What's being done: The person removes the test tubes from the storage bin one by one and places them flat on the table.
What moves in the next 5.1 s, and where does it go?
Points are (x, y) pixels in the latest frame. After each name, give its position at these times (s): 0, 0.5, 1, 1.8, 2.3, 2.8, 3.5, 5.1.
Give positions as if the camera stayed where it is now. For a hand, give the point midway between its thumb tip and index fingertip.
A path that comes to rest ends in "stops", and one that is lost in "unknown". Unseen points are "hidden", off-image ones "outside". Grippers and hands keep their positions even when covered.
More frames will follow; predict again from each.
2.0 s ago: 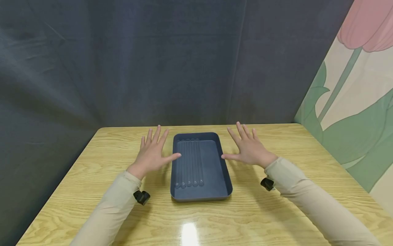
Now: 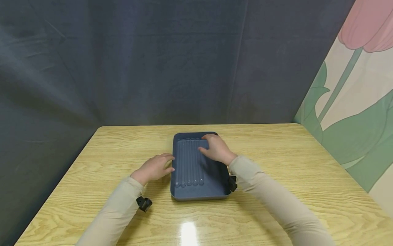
clear glass test tube: (200, 161) (200, 161) (200, 161) (200, 161) (200, 161) (200, 161) (200, 159) (204, 150)
right hand: (204, 143) (203, 146) (203, 150) (203, 158) (203, 159) (203, 158) (203, 156) (208, 146)

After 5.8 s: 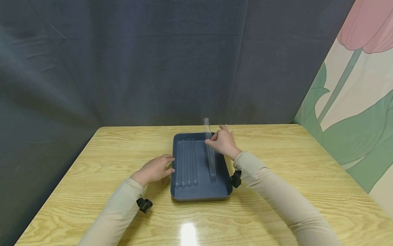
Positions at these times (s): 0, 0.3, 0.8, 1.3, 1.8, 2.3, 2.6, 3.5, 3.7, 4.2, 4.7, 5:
clear glass test tube: (210, 148) (212, 146) (216, 145) (220, 146) (224, 145) (233, 146) (237, 149) (244, 155) (244, 157) (244, 161) (244, 164) (244, 164)
right hand: (213, 144) (216, 143) (220, 141) (223, 141) (229, 140) (238, 142) (242, 145) (248, 151) (248, 151) (248, 156) (248, 158) (248, 159)

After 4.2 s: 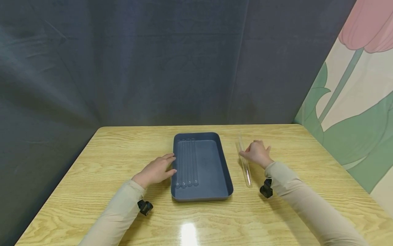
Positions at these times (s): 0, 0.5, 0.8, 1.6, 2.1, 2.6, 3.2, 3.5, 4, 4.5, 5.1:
right hand: (248, 156) (248, 158) (248, 159) (245, 150) (234, 143) (217, 145) (203, 152) (200, 155) (199, 160) stops

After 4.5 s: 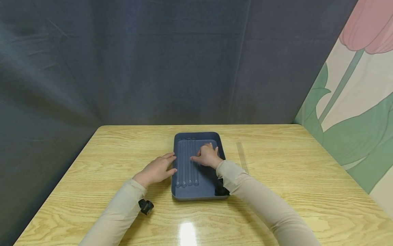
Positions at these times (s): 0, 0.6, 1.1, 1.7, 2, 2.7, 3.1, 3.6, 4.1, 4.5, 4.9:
clear glass test tube: (195, 161) (195, 161) (195, 161) (197, 159) (197, 157) (203, 151) (206, 150) (209, 150) (215, 151) (219, 151) (225, 151)
right hand: (199, 160) (200, 160) (200, 158) (201, 156) (202, 155) (208, 150) (211, 149) (216, 148) (220, 148) (224, 148) (230, 149)

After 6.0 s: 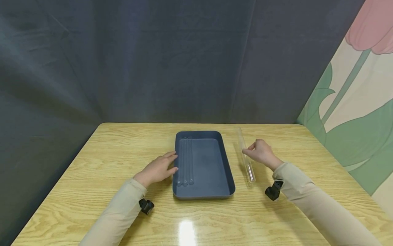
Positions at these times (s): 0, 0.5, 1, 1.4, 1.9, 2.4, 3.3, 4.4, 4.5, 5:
clear glass test tube: (246, 156) (251, 158) (254, 160) (255, 162) (253, 164) stops
right hand: (250, 153) (256, 157) (261, 157) (261, 160) (259, 161) (259, 162) (254, 151) (234, 144) (232, 144) (221, 145)

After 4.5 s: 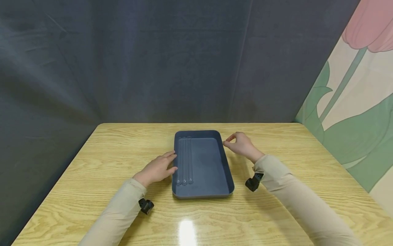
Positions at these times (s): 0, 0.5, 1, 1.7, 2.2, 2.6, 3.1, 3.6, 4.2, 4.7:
right hand: (230, 143) (219, 145) (210, 146) (201, 151) (197, 156) (195, 158) (194, 159) (195, 159) (196, 158) (197, 157)

